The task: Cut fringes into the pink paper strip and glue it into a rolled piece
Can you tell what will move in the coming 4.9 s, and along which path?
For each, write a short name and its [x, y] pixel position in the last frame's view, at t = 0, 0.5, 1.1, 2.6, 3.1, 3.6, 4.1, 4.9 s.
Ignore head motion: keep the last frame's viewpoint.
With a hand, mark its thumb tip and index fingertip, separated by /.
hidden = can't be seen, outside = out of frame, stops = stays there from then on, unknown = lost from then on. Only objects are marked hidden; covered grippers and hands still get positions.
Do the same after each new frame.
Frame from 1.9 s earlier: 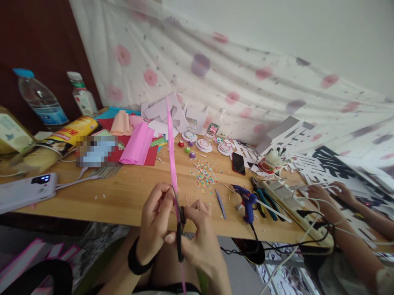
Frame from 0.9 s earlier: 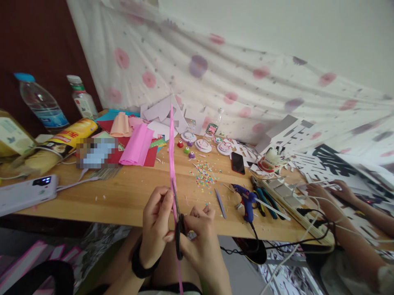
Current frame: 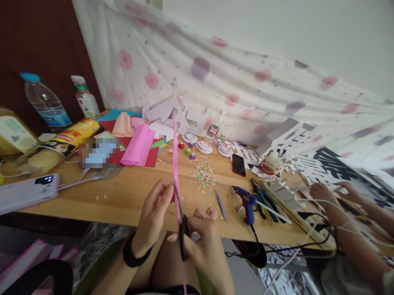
black-handled scissors: [182, 223] [178, 226] [179, 228] [172, 224] [174, 221] [176, 220] [176, 218] [176, 216]
long pink paper strip: [177, 188] [173, 193] [176, 194] hidden hidden hidden [168, 187] [170, 187]
left hand: [173, 186]/[174, 198] [172, 190]/[175, 202] [174, 193]/[174, 209] unknown
right hand: [167, 226]/[184, 246] [169, 233]/[183, 246] [164, 228]/[180, 247] [157, 230]/[175, 248] [156, 231]/[177, 240] [160, 227]/[178, 242] [164, 222]/[178, 240] [170, 228]/[179, 238]

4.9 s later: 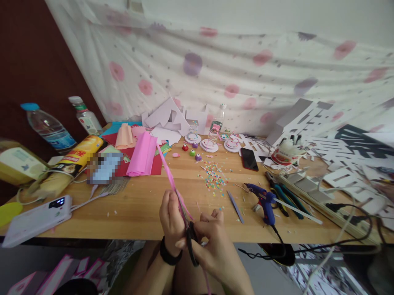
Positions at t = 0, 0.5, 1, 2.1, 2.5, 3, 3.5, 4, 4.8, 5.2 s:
black-handled scissors: [188, 227] [191, 225] [192, 225] [195, 224] [200, 226] [197, 225] stops
long pink paper strip: [177, 196] [183, 198] [183, 198] [191, 200] [194, 197] [191, 200] [190, 203] [191, 202] [189, 208] [191, 205]
left hand: [182, 207]/[173, 194] [184, 214]/[185, 199] [182, 203]/[183, 210] [188, 201]/[187, 221] [192, 204]/[195, 226] [188, 192]/[188, 211] [185, 194]/[185, 212] [187, 200]/[189, 219] [183, 191]/[185, 208] [186, 198]/[187, 215]
right hand: [182, 241]/[193, 252] [183, 238]/[198, 247] [183, 233]/[197, 247] [181, 227]/[200, 244] [186, 230]/[196, 239] [185, 228]/[201, 246] [182, 228]/[199, 245] [182, 228]/[197, 243] [178, 231]/[197, 245] [180, 229]/[192, 241]

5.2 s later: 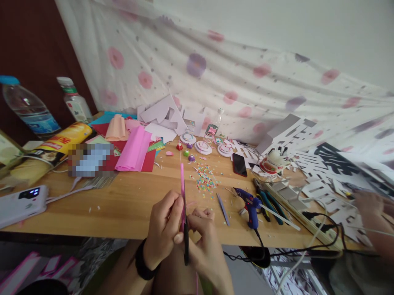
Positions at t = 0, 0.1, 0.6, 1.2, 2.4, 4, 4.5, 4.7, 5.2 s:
black-handled scissors: [185, 225] [186, 223] [201, 218] [207, 208] [212, 209] hidden hidden hidden [209, 204]
long pink paper strip: [183, 205] [183, 205] [172, 207] [182, 193] [205, 205] [179, 203] [184, 216] [183, 205] [182, 192]
left hand: [178, 198]/[177, 215] [179, 199]/[178, 217] [161, 176]/[161, 192] [142, 133]/[141, 144] [185, 167]/[178, 160] [152, 122]/[148, 122] [176, 157]/[172, 155] [185, 183]/[181, 183] [184, 176]/[176, 178]
right hand: [169, 229]/[180, 242] [171, 227]/[181, 243] [180, 226]/[182, 229] [192, 215]/[197, 226] [204, 211]/[199, 220] unknown

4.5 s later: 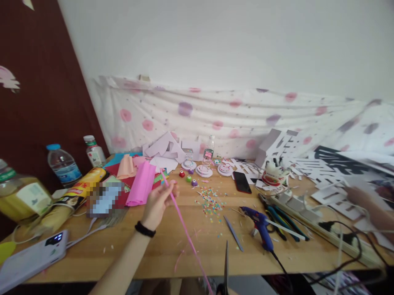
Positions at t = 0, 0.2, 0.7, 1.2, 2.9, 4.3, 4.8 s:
black-handled scissors: hidden hidden [218, 229] [208, 221] [206, 219] [192, 232] [193, 234]
long pink paper strip: [188, 235] [185, 220] [182, 196] [183, 184] [186, 186] stops
folded pink crepe paper sheet: [142, 184] [142, 184] [142, 184] [142, 184] hidden [154, 186] [155, 186]
left hand: [177, 184]/[174, 183] [188, 208]/[186, 209] [188, 201]/[181, 205] [183, 193]/[175, 195] unknown

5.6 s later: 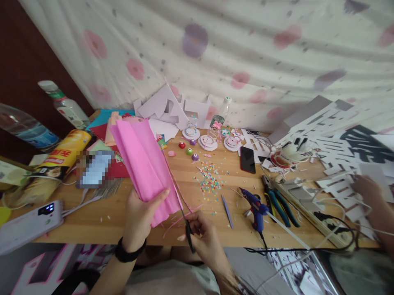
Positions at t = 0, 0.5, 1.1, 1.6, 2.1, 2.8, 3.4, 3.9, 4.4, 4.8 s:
black-handled scissors: [187, 225] [189, 226] [188, 225] [188, 220] [202, 225] [205, 228] [206, 229] [208, 202] [196, 204] [197, 206]
folded pink crepe paper sheet: [146, 170] [158, 176] [160, 178] [164, 180] [169, 171] [179, 181] [177, 183] [145, 164] [115, 174] [127, 180]
short pink paper strip: hidden hidden hidden hidden hidden hidden hidden [161, 187] [139, 192] [148, 193]
left hand: [169, 187]/[155, 180] [176, 194]/[164, 186] [178, 197]/[165, 189] [181, 199]/[167, 190] [169, 195]/[161, 179] [170, 203]/[167, 175] [170, 203]/[163, 175] [153, 185]/[149, 175] [134, 188]/[128, 183] [142, 194]/[139, 189]
right hand: [175, 237]/[184, 224] [175, 235]/[185, 222] [175, 232]/[185, 222] [176, 226]/[187, 220] [196, 245]/[199, 225] [201, 249]/[204, 228] [201, 246]/[205, 230] [211, 209]/[208, 198] [204, 210]/[196, 208] [148, 201]/[140, 196]

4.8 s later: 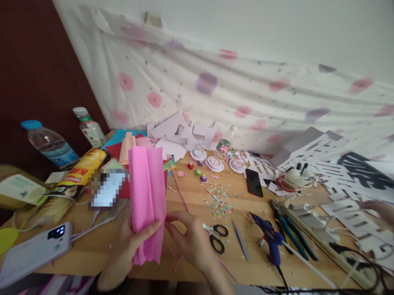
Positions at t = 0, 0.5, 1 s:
folded pink crepe paper sheet: [147, 202] [143, 188] [155, 186]
left hand: [162, 217]/[155, 211] [157, 200]/[148, 197] [175, 206]/[173, 217]
right hand: [165, 225]/[158, 220] [169, 216]/[170, 222] [175, 211]/[170, 218]

